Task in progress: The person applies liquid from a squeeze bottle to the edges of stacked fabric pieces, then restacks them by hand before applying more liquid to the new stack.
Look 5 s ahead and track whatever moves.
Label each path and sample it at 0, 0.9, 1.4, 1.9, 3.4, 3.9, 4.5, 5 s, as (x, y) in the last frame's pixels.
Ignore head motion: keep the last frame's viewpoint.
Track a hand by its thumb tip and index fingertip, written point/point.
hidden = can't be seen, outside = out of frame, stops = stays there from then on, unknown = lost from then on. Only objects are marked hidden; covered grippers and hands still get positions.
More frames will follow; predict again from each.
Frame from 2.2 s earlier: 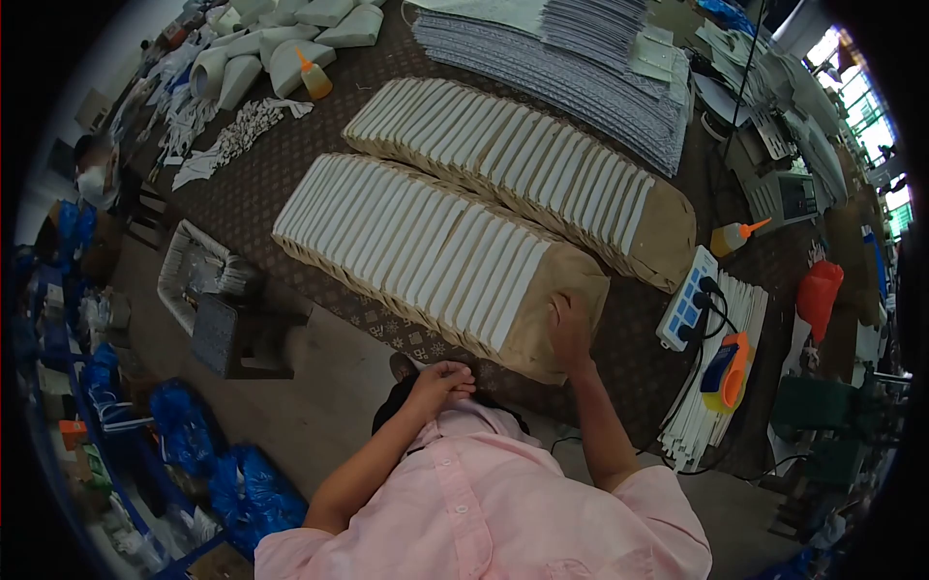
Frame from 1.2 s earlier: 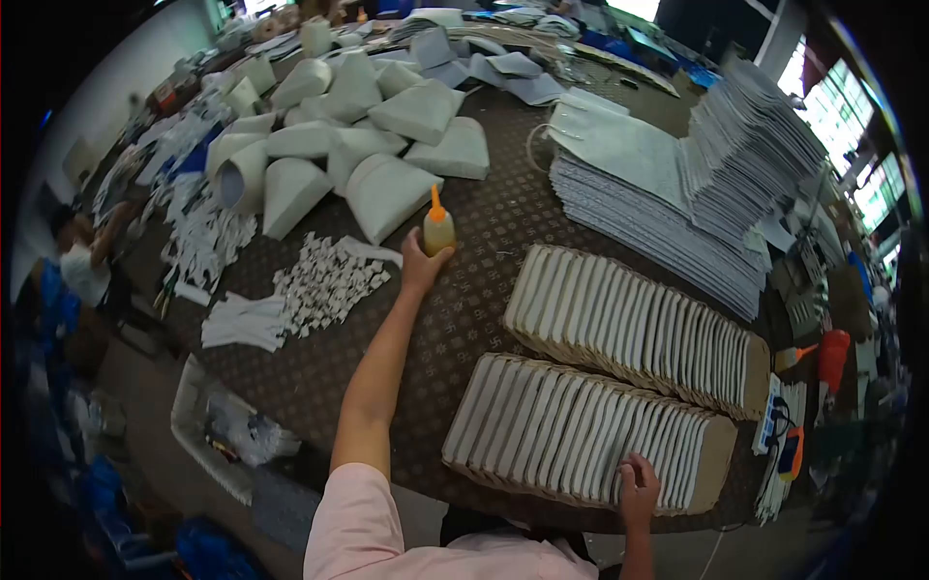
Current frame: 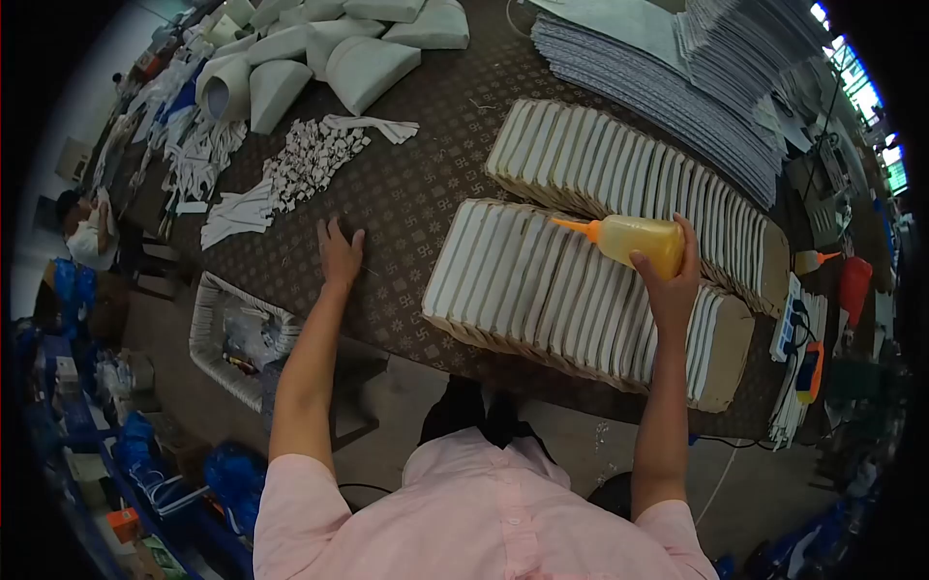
yellow squeeze bottle with orange nozzle: (634, 241) (558, 202) (544, 200) (543, 204) (531, 213) (519, 241) (496, 277) (488, 280)
right hand: (637, 252)/(677, 217) (554, 193)/(584, 174) (540, 189)/(571, 171) (540, 191)/(570, 176) (529, 200)/(552, 181) (519, 225)/(539, 201) (494, 262)/(516, 233) (482, 269)/(506, 235)

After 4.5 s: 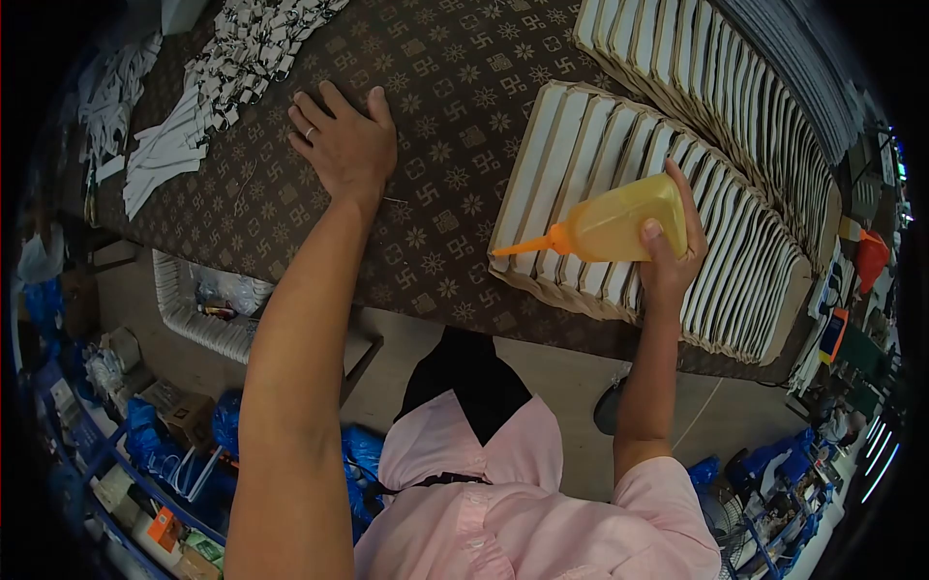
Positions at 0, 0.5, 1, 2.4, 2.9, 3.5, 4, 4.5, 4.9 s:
yellow squeeze bottle with orange nozzle: (621, 225) (618, 234) (714, 156) (687, 141) (662, 192) (646, 235) (644, 248) (687, 219) (736, 160)
right hand: (648, 217)/(669, 166) (638, 232)/(663, 170) (750, 161)/(752, 140) (716, 134)/(736, 110) (691, 184)/(711, 145) (676, 229)/(692, 180) (674, 245)/(689, 191) (721, 228)/(742, 200) (771, 167)/(782, 156)

